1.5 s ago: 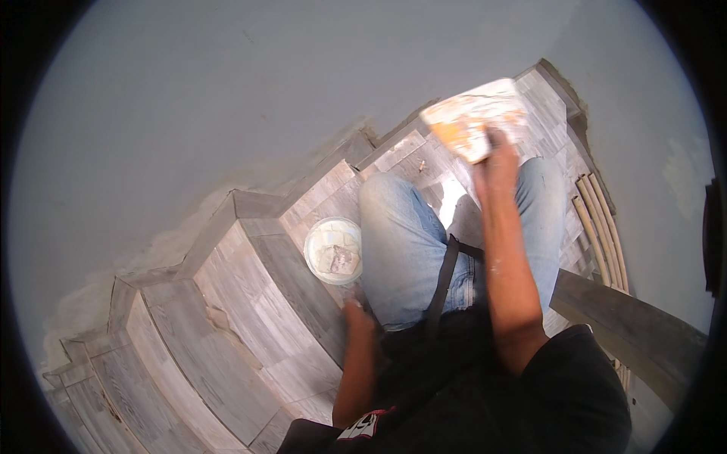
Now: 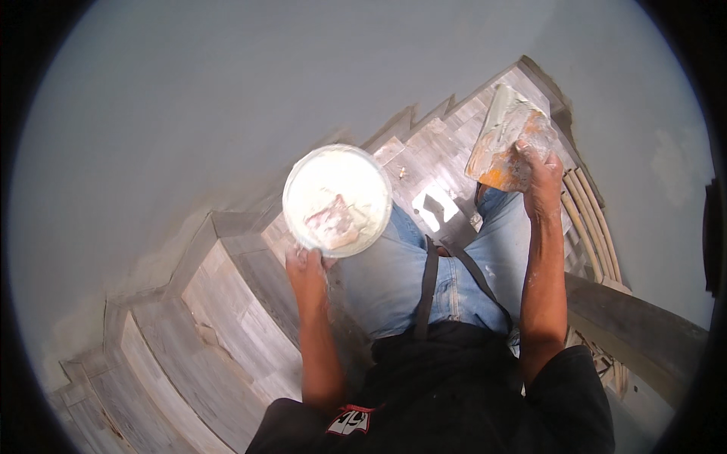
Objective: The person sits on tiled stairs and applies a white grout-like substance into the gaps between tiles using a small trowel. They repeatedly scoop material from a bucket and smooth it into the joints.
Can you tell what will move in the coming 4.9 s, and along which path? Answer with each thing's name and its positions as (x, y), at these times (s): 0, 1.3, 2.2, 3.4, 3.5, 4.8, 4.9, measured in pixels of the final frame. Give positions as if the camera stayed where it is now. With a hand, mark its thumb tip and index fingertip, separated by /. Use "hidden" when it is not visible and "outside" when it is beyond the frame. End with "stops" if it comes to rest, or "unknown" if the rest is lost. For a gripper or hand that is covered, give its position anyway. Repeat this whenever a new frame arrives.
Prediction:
wide orange plastic scraper: (509, 140) (477, 173) (476, 173) (440, 214) (440, 214) (444, 191) (443, 190)
white bucket of putty: (337, 201) (424, 184) (437, 219) stops
small putty-covered scraper: (334, 224) (334, 224) (409, 174) (426, 179) (426, 179) (437, 199) (433, 205)
left hand: (316, 251)/(308, 239) (377, 200)/(371, 196) (378, 185)/(371, 179) (400, 195)/(400, 199) stops
right hand: (522, 144)/(520, 135) (482, 170)/(479, 167) (482, 169)/(479, 167) (443, 210)/(445, 210) (443, 210)/(444, 209) (461, 219)/(450, 194) (460, 218)/(449, 193)

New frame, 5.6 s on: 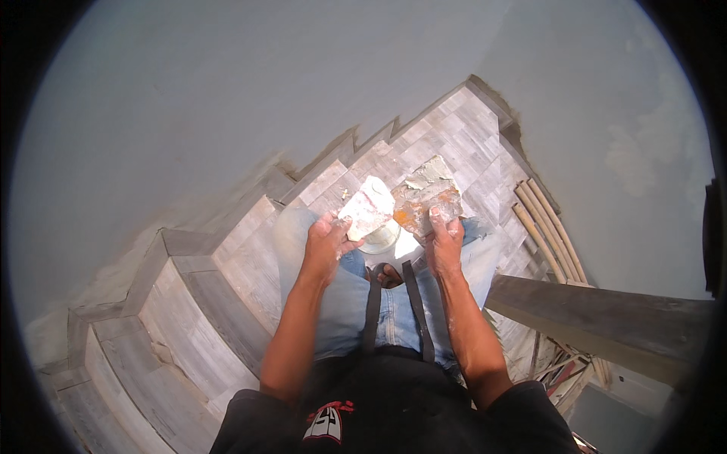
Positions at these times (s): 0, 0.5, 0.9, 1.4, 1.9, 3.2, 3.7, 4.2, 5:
wide orange plastic scraper: (426, 195) (430, 193) (419, 201) (417, 212) (419, 223) (447, 216) (431, 222) (439, 227) (398, 229)
small putty-covered scraper: (367, 208) (382, 211) (381, 208) (381, 194) (379, 181) (394, 205) (400, 197) (389, 198) (353, 219)
left hand: (348, 220)/(351, 211) (367, 221)/(370, 209) (368, 216)/(370, 202) (361, 209)/(364, 193) (357, 202)/(354, 185) (356, 189)/(372, 186) (387, 183)/(391, 180) (374, 187)/(376, 183) (348, 211)/(339, 213)
right hand: (434, 210)/(433, 197) (431, 215)/(428, 205) (420, 220)/(419, 199) (419, 218)/(418, 198) (440, 221)/(432, 209) (464, 207)/(452, 191) (448, 210)/(431, 195) (457, 216)/(438, 199) (404, 219)/(408, 220)

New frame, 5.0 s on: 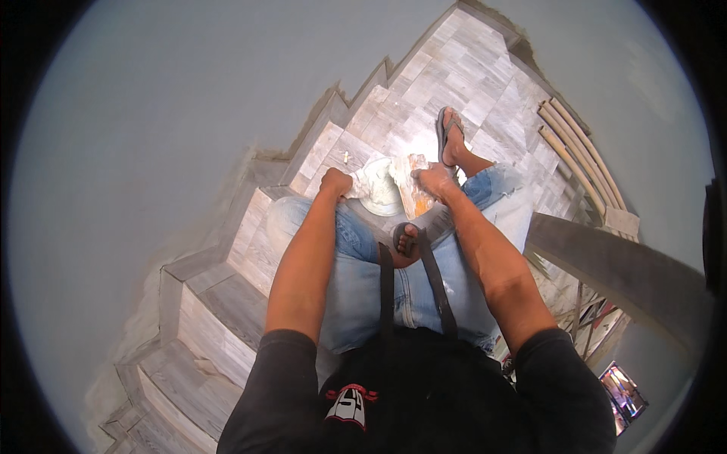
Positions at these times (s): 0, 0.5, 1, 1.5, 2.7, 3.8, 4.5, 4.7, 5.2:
wide orange plastic scraper: (411, 185) (392, 179) (403, 192) (401, 172) (324, 122) (328, 119) (333, 110) (341, 114) (343, 116)
left hand: (352, 177)/(344, 180) (358, 190)/(350, 192) (358, 193)/(352, 193) (349, 180)/(341, 181) (305, 215)/(300, 202) stops
right hand: (415, 173)/(421, 172) (401, 184)/(401, 177) (404, 188)/(410, 188) (405, 159)/(408, 160) (326, 120)/(328, 123) (335, 114)/(335, 119) (338, 106)/(340, 109) (349, 105)/(350, 107) (354, 108)/(357, 109)

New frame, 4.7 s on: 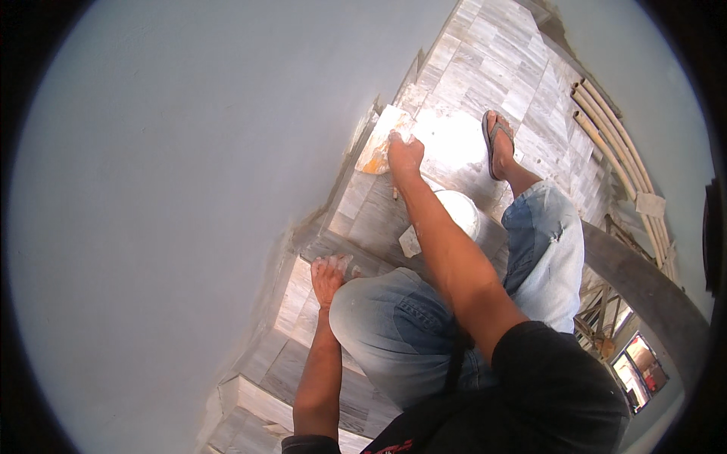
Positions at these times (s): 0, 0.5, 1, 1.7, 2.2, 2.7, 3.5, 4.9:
wide orange plastic scraper: (383, 140) (385, 142) (388, 148) (360, 175) (369, 164) (377, 164) (355, 166) (361, 176)
right hand: (393, 129)/(393, 129) (400, 132)/(401, 131) (399, 140)/(399, 137) (367, 169)/(371, 172) (375, 157)/(376, 161) (386, 159)/(389, 158) (363, 167)/(364, 164) (360, 179)/(363, 178)

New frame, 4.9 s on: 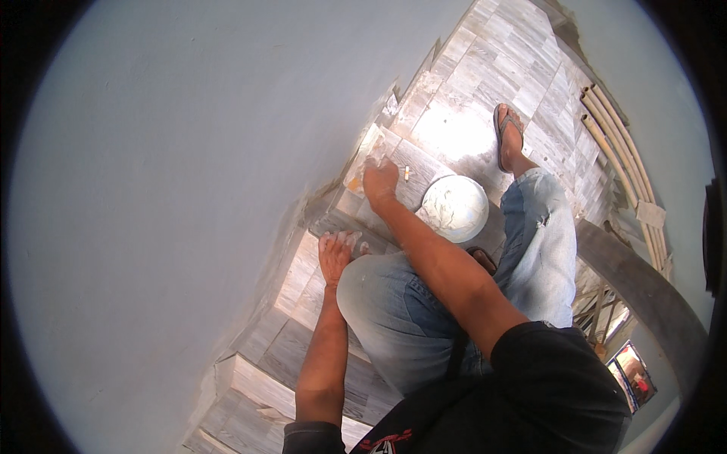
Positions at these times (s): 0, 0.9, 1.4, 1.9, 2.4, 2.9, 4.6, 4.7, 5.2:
wide orange plastic scraper: (370, 158) (353, 181) (357, 188) (343, 185) (362, 172) (363, 191) (366, 164) (363, 165) (376, 170)
left hand: (363, 247)/(358, 235) (362, 247)/(355, 236) (344, 265)/(320, 257) (348, 272)/(323, 263) stops
right hand: (369, 160)/(371, 160) (364, 183)/(366, 185) (367, 183)/(372, 182) (346, 187)/(351, 184) (362, 173)/(366, 169) (374, 178)/(370, 178) (379, 161)/(385, 160) (376, 164)/(381, 162) (389, 168)/(391, 168)

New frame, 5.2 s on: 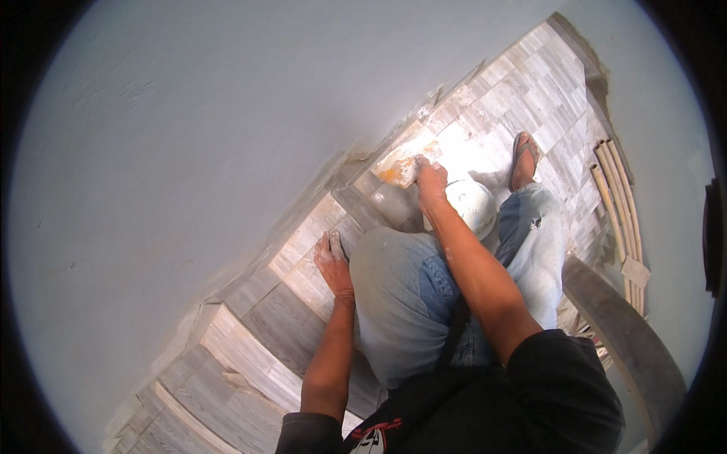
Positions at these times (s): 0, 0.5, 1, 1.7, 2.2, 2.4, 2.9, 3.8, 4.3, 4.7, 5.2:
wide orange plastic scraper: (406, 157) (400, 151) (397, 169) (405, 167) (404, 168) (404, 154) (394, 146) (380, 167) (390, 134) (403, 155) (394, 147)
right hand: (419, 157)/(419, 159) (422, 150)/(421, 149) (402, 154)/(399, 158) (412, 145)/(404, 152) (417, 162)/(414, 165) (414, 157)/(415, 157) (411, 146)/(411, 145) (391, 151)/(394, 157) (406, 122)/(402, 129) (422, 154)/(421, 154) (413, 141)/(408, 135)

